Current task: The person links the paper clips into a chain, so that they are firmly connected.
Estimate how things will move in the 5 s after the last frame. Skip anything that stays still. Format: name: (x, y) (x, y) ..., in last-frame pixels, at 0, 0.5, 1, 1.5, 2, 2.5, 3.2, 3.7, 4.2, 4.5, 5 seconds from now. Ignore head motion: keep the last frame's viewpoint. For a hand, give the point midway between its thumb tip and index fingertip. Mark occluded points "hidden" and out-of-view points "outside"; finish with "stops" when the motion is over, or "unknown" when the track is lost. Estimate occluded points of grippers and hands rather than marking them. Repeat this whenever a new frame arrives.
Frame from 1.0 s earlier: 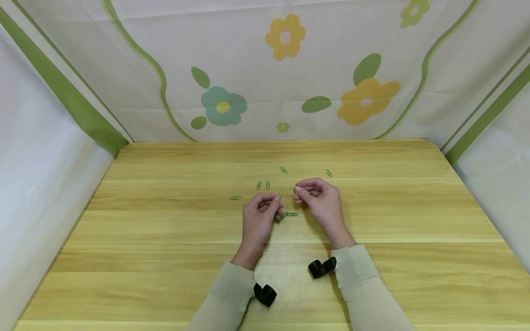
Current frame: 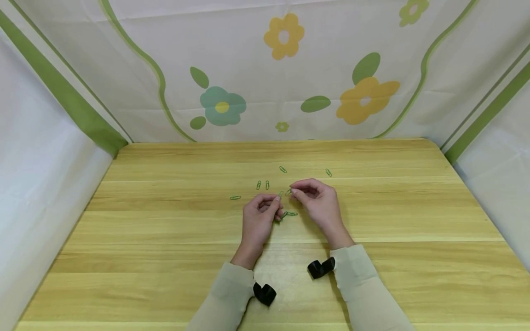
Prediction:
right hand: (292, 189) (289, 191) (287, 193) (286, 195) (286, 196) (285, 196) (289, 195) (290, 196) (289, 196) (298, 188) (338, 168)

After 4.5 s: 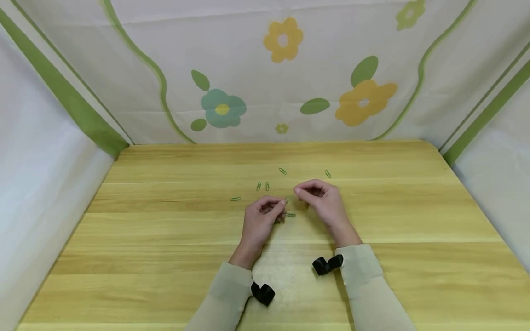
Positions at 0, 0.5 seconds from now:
right hand: (297, 189) (337, 170)

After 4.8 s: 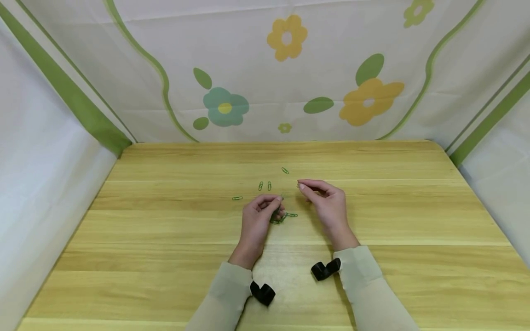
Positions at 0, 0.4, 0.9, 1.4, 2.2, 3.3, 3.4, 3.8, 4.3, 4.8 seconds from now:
green paper clip: (299, 185) (292, 187) (291, 187) (286, 188) (283, 190) stops
right hand: (301, 183) (295, 184) (292, 184) (286, 187) (284, 192) stops

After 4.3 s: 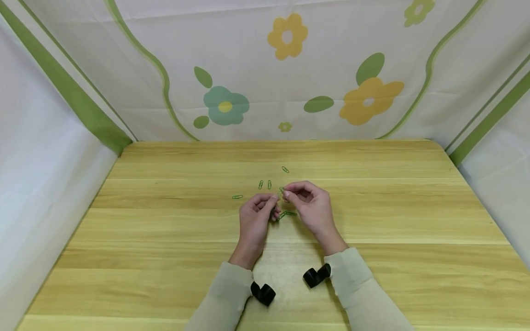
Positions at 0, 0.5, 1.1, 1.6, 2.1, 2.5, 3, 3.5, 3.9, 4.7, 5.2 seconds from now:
green paper clip: (285, 169) (285, 169) (285, 169) (285, 169) (285, 169) (285, 169) (284, 169) (285, 170) (285, 170) (293, 176) (298, 184)
right hand: (285, 191) (285, 192) (289, 189) (288, 192) (290, 183) (294, 168) (289, 169) (288, 170) (288, 171) (296, 179) (301, 188)

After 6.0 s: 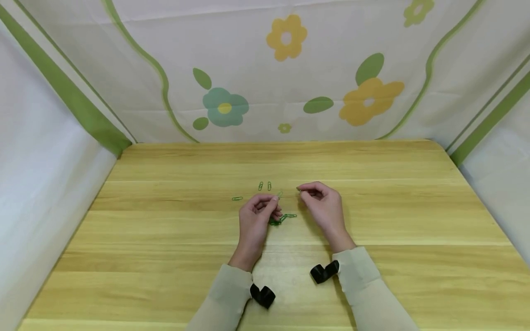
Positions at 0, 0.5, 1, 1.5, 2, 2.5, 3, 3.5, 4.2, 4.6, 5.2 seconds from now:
green paper clip chain: (277, 222) (278, 221) (277, 221) (277, 221) (277, 222) (278, 221) (277, 221) (278, 221) (280, 223) (276, 224) (266, 219)
green paper clip: (299, 188) (295, 189) (287, 191) (284, 194) (283, 196) (282, 195) (287, 194) (286, 196) (285, 200) hidden hidden
left hand: (279, 199) (279, 198) (279, 198) (280, 199) (280, 200) (279, 199) (278, 199) (280, 199) (284, 203) (270, 196) (237, 192)
right hand: (300, 192) (296, 189) (288, 190) (286, 191) (285, 194) (284, 194) (291, 188) (291, 192) (290, 192) (284, 185) (269, 183)

